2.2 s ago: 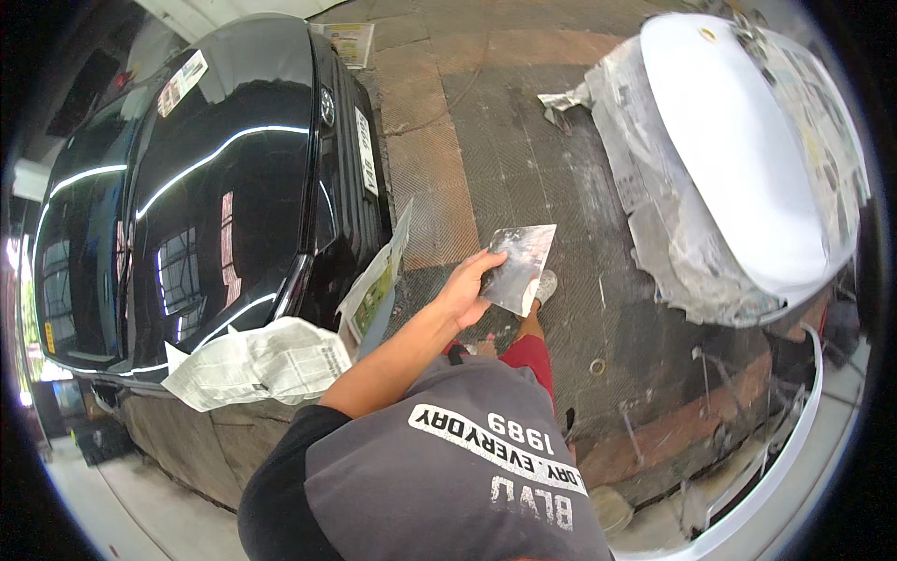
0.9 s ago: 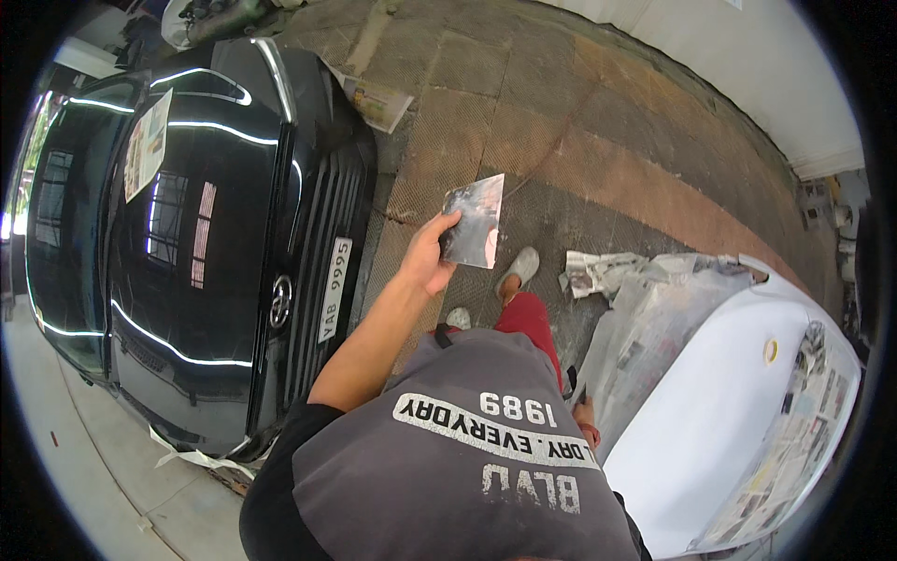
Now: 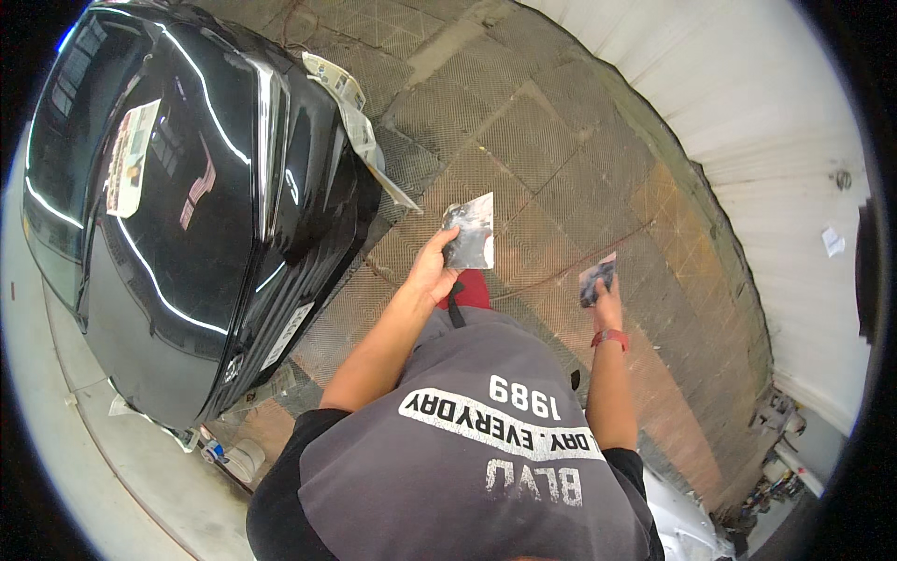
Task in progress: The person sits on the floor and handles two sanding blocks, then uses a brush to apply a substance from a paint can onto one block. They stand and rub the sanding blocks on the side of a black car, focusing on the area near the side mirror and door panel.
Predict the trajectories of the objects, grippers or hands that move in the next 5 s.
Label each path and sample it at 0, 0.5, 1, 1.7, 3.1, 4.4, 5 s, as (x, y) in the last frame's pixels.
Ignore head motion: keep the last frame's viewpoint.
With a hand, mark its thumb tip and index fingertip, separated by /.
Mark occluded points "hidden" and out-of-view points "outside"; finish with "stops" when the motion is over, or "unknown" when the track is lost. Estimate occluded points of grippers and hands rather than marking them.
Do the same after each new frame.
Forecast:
metal putty spreader with pink filler: (469, 233) (472, 173) (481, 191) (481, 183) (418, 184) (425, 110) (425, 108)
metal putty spreader with pink filler: (597, 280) (574, 179) (535, 131) (466, 123) (424, 146) (390, 147) (389, 144)
left hand: (452, 227)/(465, 223) (458, 169)/(465, 169) (473, 192)/(479, 192) (470, 183)/(474, 185) (418, 185)/(412, 196) (417, 114)/(414, 113) (416, 113)/(413, 112)
right hand: (597, 278)/(602, 271) (573, 173)/(572, 178) (534, 125)/(537, 135) (467, 117)/(468, 120) (440, 152)/(428, 157) (395, 163)/(386, 164) (395, 160)/(386, 162)

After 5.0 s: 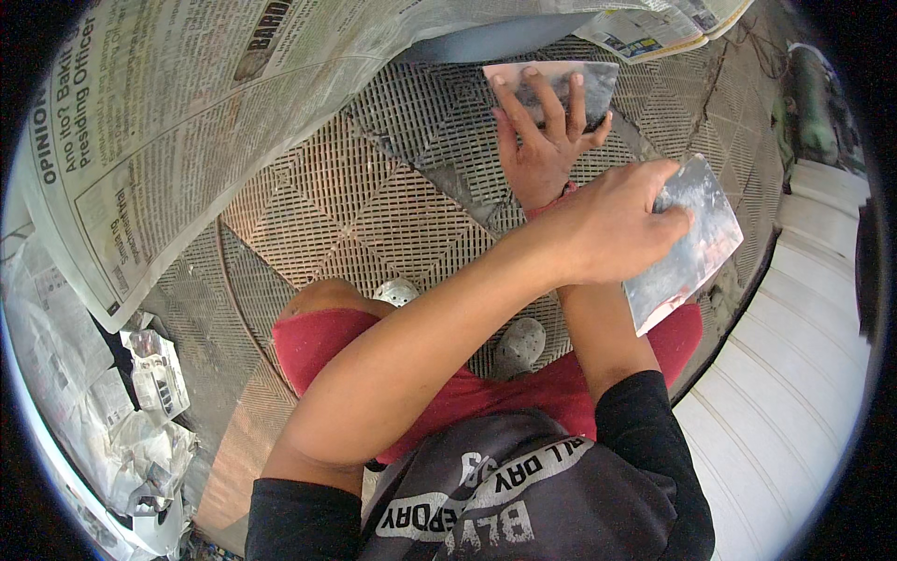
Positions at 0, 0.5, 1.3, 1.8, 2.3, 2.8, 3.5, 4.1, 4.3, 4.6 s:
metal putty spreader with pink filler: (684, 244) (684, 241) (687, 246) (687, 249) (688, 248) (686, 249) (611, 221) (475, 223) (478, 225) (463, 228)
metal putty spreader with pink filler: (552, 95) (551, 93) (552, 89) (548, 86) (557, 95) (544, 100) (698, 169) (726, 231) (725, 234) (719, 224)
left hand: (679, 210)/(667, 190) (681, 211)/(670, 194) (682, 214)/(671, 198) (684, 217)/(677, 195) (685, 218)/(673, 198) (689, 222)/(666, 185) (611, 198)/(596, 174) (480, 205)/(466, 187) (486, 207)/(469, 190) (471, 210)/(454, 195)
right hand: (500, 110)/(494, 84) (501, 107)/(493, 85) (502, 102)/(496, 83) (501, 103)/(492, 82) (503, 106)/(509, 79) (489, 111)/(491, 83) (722, 166)/(705, 154) (758, 236)/(755, 202) (753, 239)/(750, 206) (748, 243)/(746, 211)

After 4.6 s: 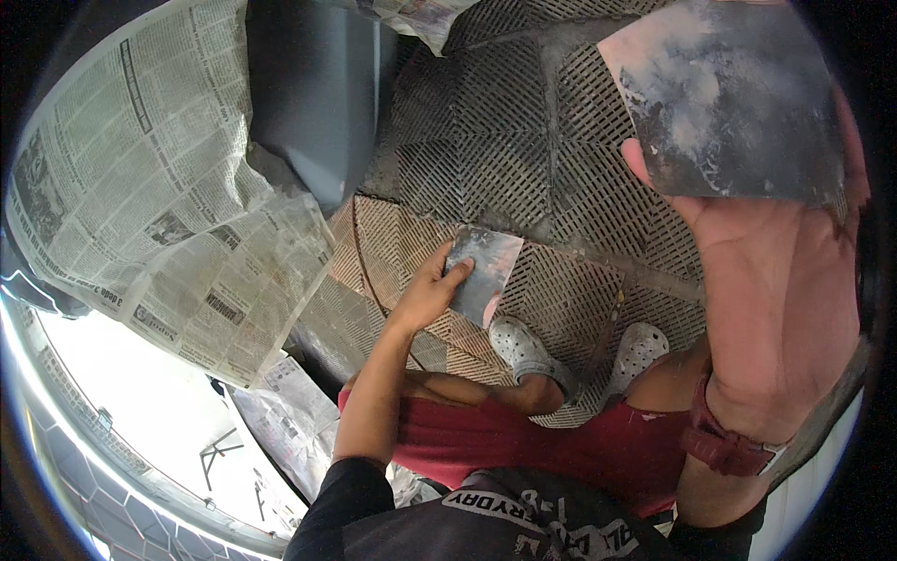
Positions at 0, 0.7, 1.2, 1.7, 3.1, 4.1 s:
metal putty spreader with pink filler: (482, 275) (481, 275) (485, 271) (440, 223) (471, 315) (444, 301)
metal putty spreader with pink filler: (729, 105) (720, 105) (720, 94) (667, 79) (388, 92) (361, 121)
left hand: (471, 261)/(470, 247) (471, 261)/(471, 247) (469, 258)/(469, 245) (417, 228)/(417, 203) (459, 319)/(458, 290) (434, 300)/(426, 281)
right hand: (813, 102)/(755, 25) (786, 55)/outside (767, 31)/outside (720, 150)/(661, 28) (402, 145)/(359, 137) (361, 168)/(330, 156)

